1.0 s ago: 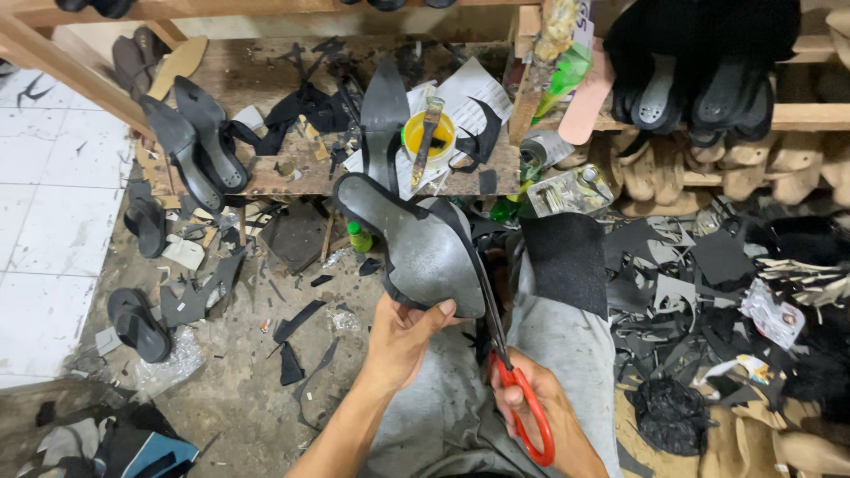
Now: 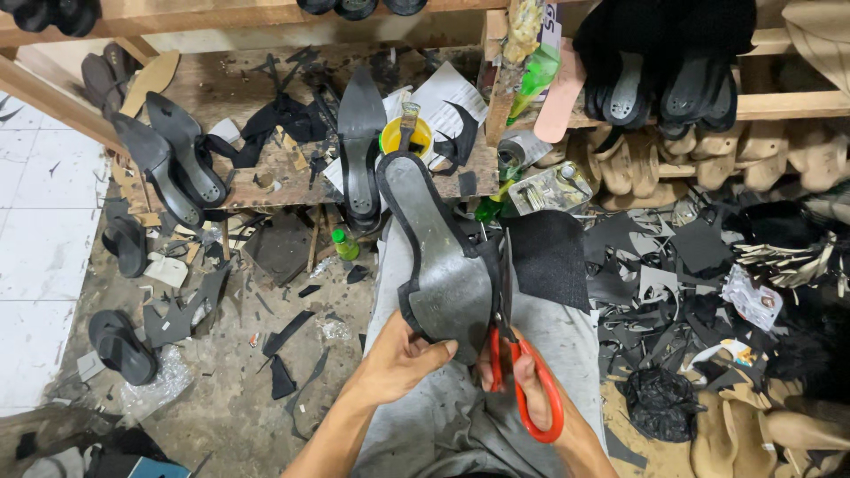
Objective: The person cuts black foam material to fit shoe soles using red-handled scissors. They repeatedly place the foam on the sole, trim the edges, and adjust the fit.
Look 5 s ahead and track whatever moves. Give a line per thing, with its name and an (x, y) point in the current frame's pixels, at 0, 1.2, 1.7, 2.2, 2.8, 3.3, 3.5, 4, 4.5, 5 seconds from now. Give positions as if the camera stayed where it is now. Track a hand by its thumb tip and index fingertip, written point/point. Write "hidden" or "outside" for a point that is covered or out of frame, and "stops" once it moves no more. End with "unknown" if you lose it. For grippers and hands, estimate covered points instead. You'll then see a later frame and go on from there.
black pointed shoe with gray sole: (438, 263) (418, 199) (501, 287) (540, 265) (524, 273) (518, 275) (515, 279) (530, 265) stops
red-handled scissors: (511, 345) (443, 393) (460, 430) stops
left hand: (452, 349)/(459, 308) (383, 271)/(379, 253) (486, 254)/(495, 247) (500, 259)/(496, 243) (503, 270)/(501, 251) (476, 244)/(478, 246) (475, 240)/(486, 246) (531, 285)/(524, 258) (537, 284)/(534, 275) (535, 281)/(535, 272)
right hand: (534, 366)/(485, 359) (459, 413)/(461, 394) (515, 340)/(543, 320) (562, 270)/(558, 263) (547, 255)/(552, 238) (554, 263)/(557, 257) (553, 266)/(555, 260) (571, 277)/(608, 226) (545, 255)/(590, 184) (537, 232)/(559, 157)

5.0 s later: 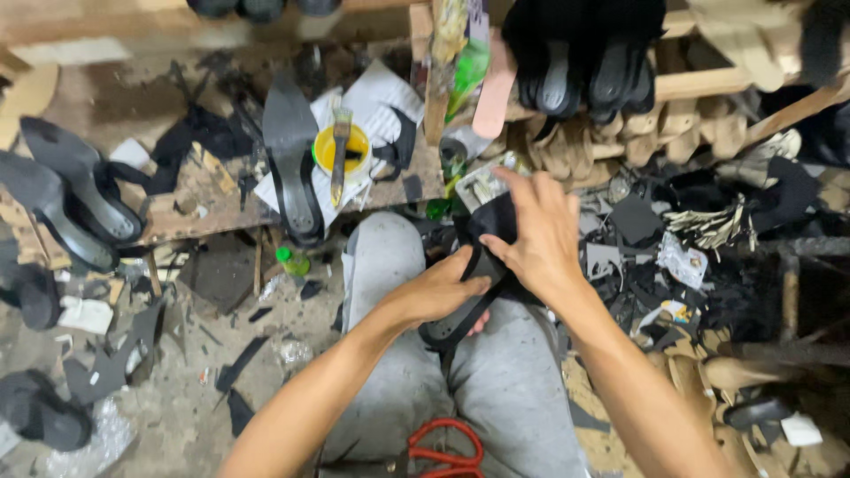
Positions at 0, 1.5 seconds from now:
black pointed shoe with gray sole: (478, 270) (478, 302)
left hand: (490, 283)/(488, 272) (479, 308)/(465, 283)
right hand: (486, 235)/(499, 158) (473, 172)/(501, 119)

